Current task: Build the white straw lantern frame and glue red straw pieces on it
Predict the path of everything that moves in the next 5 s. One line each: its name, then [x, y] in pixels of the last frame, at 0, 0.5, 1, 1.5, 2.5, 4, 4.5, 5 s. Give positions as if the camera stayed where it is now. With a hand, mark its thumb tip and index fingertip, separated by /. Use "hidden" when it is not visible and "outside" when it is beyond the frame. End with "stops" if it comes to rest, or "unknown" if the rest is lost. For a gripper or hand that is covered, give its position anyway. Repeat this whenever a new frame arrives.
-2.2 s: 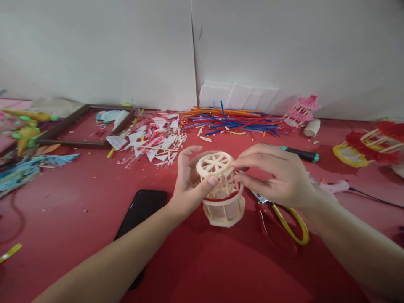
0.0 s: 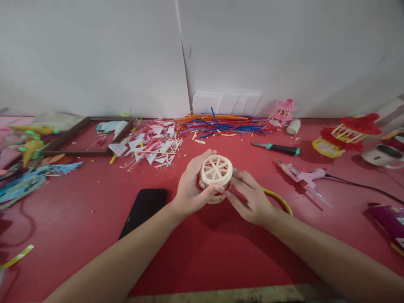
white straw lantern frame: [216, 177] [216, 175] [216, 172] [221, 168] [224, 164] [201, 158] [198, 153] [196, 153]
left hand: [222, 188]/[212, 153] [223, 192]/[207, 151] [226, 187]/[213, 156] [225, 190]/[210, 149] [214, 172]/[221, 164] [208, 170]/[192, 151] [197, 167]/[183, 149] [195, 165]/[180, 150]
right hand: [228, 194]/[221, 180] [228, 192]/[223, 182] [232, 180]/[231, 170] [230, 180]/[231, 163] [238, 175]/[234, 176] [275, 145]/[277, 156] [316, 166]/[311, 169] [243, 124]/[245, 122]

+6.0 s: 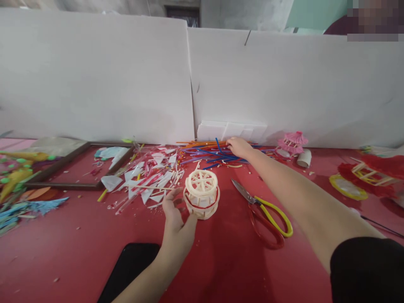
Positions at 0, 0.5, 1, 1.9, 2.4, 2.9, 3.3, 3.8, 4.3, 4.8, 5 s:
bunch of red straws: hidden [235, 128] [225, 149] [228, 150] [236, 109] [241, 108] [245, 109] [235, 162] [279, 93] [276, 154] [262, 209]
bent blue straw: [221, 152] [221, 152] [221, 152] [221, 152] [240, 130] [234, 134] hidden hidden hidden hidden hidden
left hand: [194, 211]/[180, 191] [192, 210]/[178, 190] [193, 211]/[178, 191] [192, 210]/[179, 191] [193, 209]/[180, 191] [193, 209]/[179, 191] [193, 210]/[180, 191] [194, 210]/[180, 193] [220, 252]/[224, 242] [206, 208]/[199, 191] [218, 212]/[214, 201]
right hand: [224, 148]/[224, 143] [229, 136]/[231, 129] [228, 149]/[228, 145] [231, 151]/[231, 146] [241, 112]/[241, 105] [236, 123]/[239, 118] [246, 120]/[243, 118] [238, 161]/[236, 156] [271, 103]/[266, 105] [261, 153]/[262, 156] [251, 199]/[249, 206]

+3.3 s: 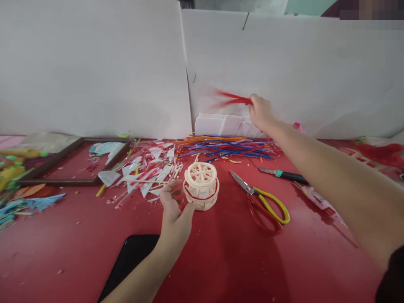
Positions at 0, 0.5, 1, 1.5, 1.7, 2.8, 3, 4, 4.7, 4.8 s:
bunch of red straws: [243, 100] [233, 155] [278, 83] [275, 144] [260, 198] [213, 246] [216, 249] [209, 238] [208, 248] [208, 249]
left hand: [192, 202]/[179, 184] [193, 202]/[179, 186] [220, 240]/[224, 231] [206, 200]/[199, 183] [218, 202]/[213, 193] [236, 219]/[236, 224] [240, 226]/[237, 229] [221, 210]/[229, 211] [230, 218]/[239, 226] [230, 216]/[239, 227]
right hand: [245, 112]/[241, 110] [236, 153]/[234, 149] [270, 93]/[264, 96] [259, 143]/[261, 147] [250, 189]/[248, 196] [254, 193]/[251, 182] [240, 192]/[243, 177] [246, 188]/[246, 186] [234, 203]/[233, 193] [235, 200]/[232, 194]

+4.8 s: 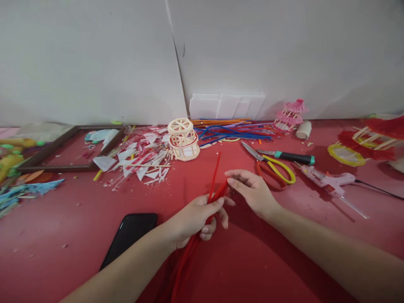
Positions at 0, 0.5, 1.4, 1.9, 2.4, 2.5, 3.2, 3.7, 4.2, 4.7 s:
bunch of red straws: [201, 226] [200, 224] [198, 226] [198, 228] [201, 231] [200, 229] [196, 217] [197, 221] [199, 232] [192, 238]
single red straw: hidden hidden hidden hidden [236, 196] [231, 186] [249, 216] [236, 88] [228, 129] [228, 129]
left hand: [223, 195]/[232, 206] [215, 187]/[224, 199] [220, 187]/[224, 201] [227, 193]/[225, 205] [235, 206]/[222, 221] [227, 195]/[221, 213] [201, 179]/[206, 184] [206, 180]/[213, 188] [222, 190]/[225, 196] [224, 195]/[221, 201]
right hand: [228, 180]/[225, 175] [226, 187]/[225, 188] [225, 188]/[220, 185] [226, 189]/[220, 183] [231, 188]/[228, 186] [232, 189]/[226, 180] [256, 146]/[256, 159] [272, 80]/[263, 84] [231, 149]/[230, 150] [228, 195]/[230, 183]

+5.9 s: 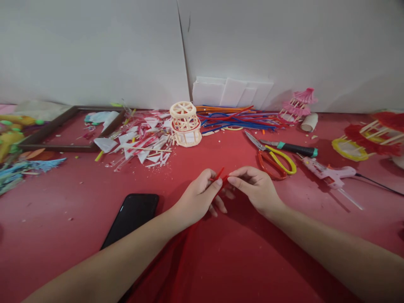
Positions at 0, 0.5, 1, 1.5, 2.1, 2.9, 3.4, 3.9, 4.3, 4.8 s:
bunch of red straws: [199, 219] [202, 221] [200, 221] [198, 222] [200, 218] [242, 169] [248, 164] [233, 190] [244, 209] [217, 192]
left hand: [226, 179]/[218, 184] [227, 180]/[222, 187] [224, 183]/[220, 191] [226, 184]/[225, 198] [228, 184]/[224, 200] [234, 183]/[225, 198] [228, 180]/[219, 198] [169, 156]/[193, 198] [171, 145]/[182, 189] [215, 161]/[219, 167]
right hand: [228, 180]/[232, 179] [229, 180]/[230, 178] [227, 185]/[229, 180] [230, 178]/[229, 168] [235, 169]/[236, 173] [286, 126]/[290, 131] [298, 124]/[304, 131] [276, 136]/[279, 140] [258, 146]/[259, 149] [245, 155]/[246, 159]

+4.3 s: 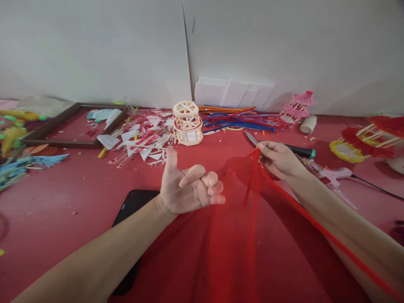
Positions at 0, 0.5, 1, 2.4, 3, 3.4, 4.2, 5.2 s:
bunch of red straws: [243, 206] [217, 190] [214, 224] [200, 221] [201, 220] [201, 220] [197, 223] [203, 223]
left hand: [174, 142]/[184, 185] [217, 160]/[221, 165] [231, 182]/[238, 194] [224, 176]/[228, 190] [227, 175]/[231, 189] [228, 174]/[231, 188] [227, 179]/[227, 195] [231, 182]/[234, 195]
right hand: [258, 146]/[259, 149] [246, 155]/[246, 159] [231, 173]/[231, 179] [230, 177]/[231, 171] [233, 177]/[231, 175] [232, 179]/[228, 174] [229, 179]/[230, 179] [230, 177]/[233, 183]

